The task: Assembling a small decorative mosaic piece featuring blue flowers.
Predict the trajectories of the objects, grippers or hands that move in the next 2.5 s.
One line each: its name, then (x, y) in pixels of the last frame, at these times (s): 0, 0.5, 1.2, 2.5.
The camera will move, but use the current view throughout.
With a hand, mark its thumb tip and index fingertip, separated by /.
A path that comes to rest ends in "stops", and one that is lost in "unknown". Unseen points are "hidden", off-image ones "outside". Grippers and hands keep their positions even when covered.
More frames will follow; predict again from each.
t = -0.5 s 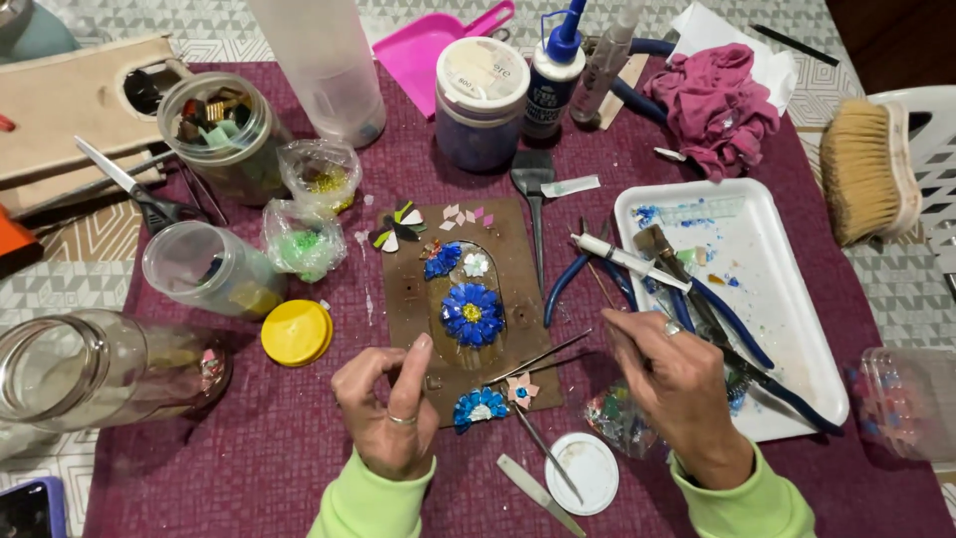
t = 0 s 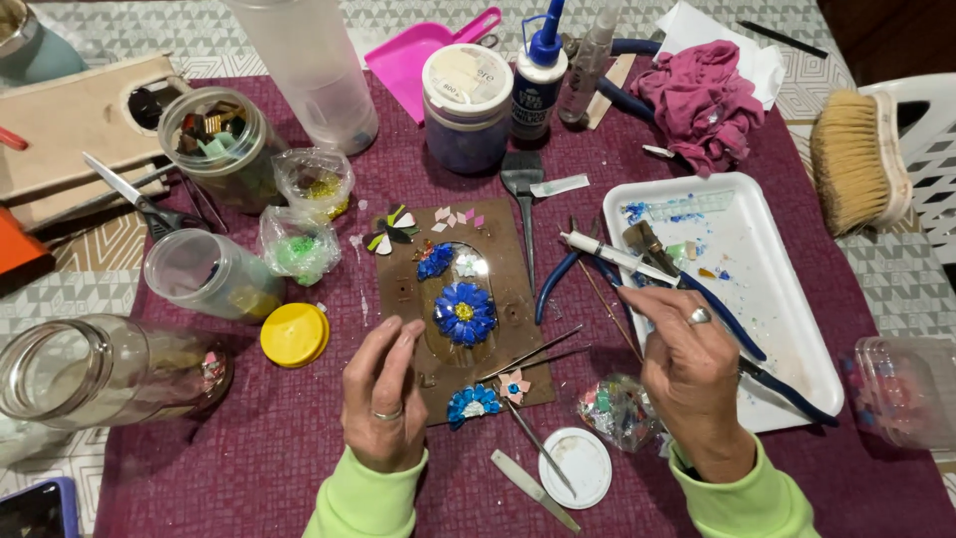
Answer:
small clear bag of multicolored pieces: (620, 414) (620, 414) (620, 414) (624, 382)
left hand: (400, 359)/(407, 337) (423, 391)/(428, 389) (441, 370)/(424, 362) (454, 381)/(469, 359)
right hand: (661, 321)/(626, 290) (704, 355)/(691, 361) (634, 330)/(637, 321) (667, 389)/(671, 379)

